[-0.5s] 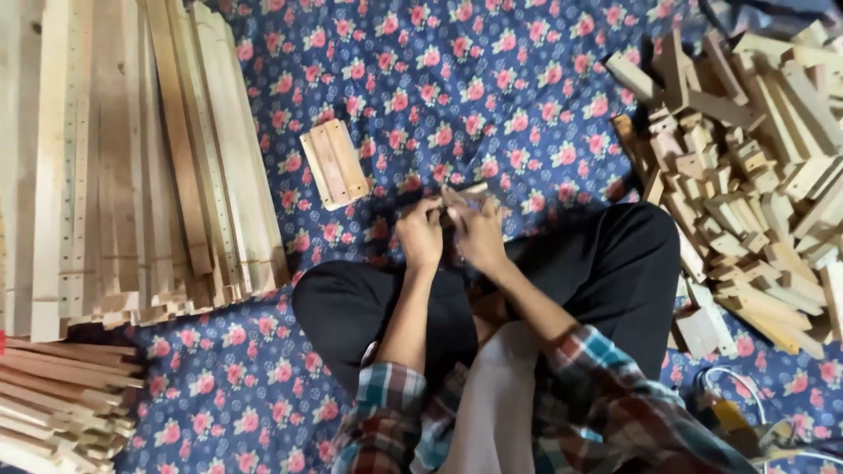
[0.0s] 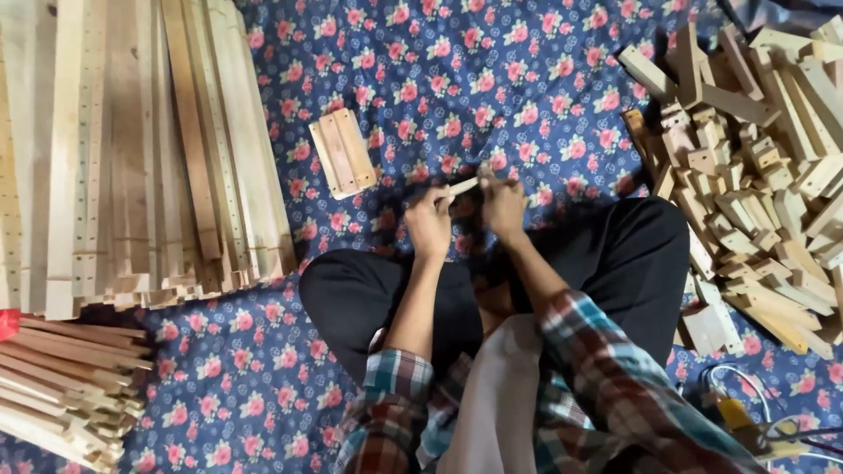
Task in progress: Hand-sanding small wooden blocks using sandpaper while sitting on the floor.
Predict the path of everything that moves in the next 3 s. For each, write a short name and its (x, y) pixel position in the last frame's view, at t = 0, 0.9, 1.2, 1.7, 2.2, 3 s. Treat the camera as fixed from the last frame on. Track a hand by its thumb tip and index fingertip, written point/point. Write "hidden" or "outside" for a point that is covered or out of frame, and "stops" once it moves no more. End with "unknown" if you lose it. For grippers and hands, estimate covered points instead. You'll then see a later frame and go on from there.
small wooden block: (460, 188) (464, 185) (458, 192) (455, 187) (447, 184) (438, 197)
piece of sandpaper: (487, 178) (496, 180) (489, 187) (468, 195) stops
left hand: (450, 200)/(448, 193) (447, 200)/(452, 190) (446, 200)/(444, 191) (439, 191)/(432, 184) (426, 192)/(420, 186) (437, 199)/(430, 188)
right hand: (474, 182)/(474, 181) (481, 188)/(485, 191) (480, 188)/(480, 183) (455, 200)/(450, 187) (454, 198)/(458, 198) (463, 189)/(458, 184)

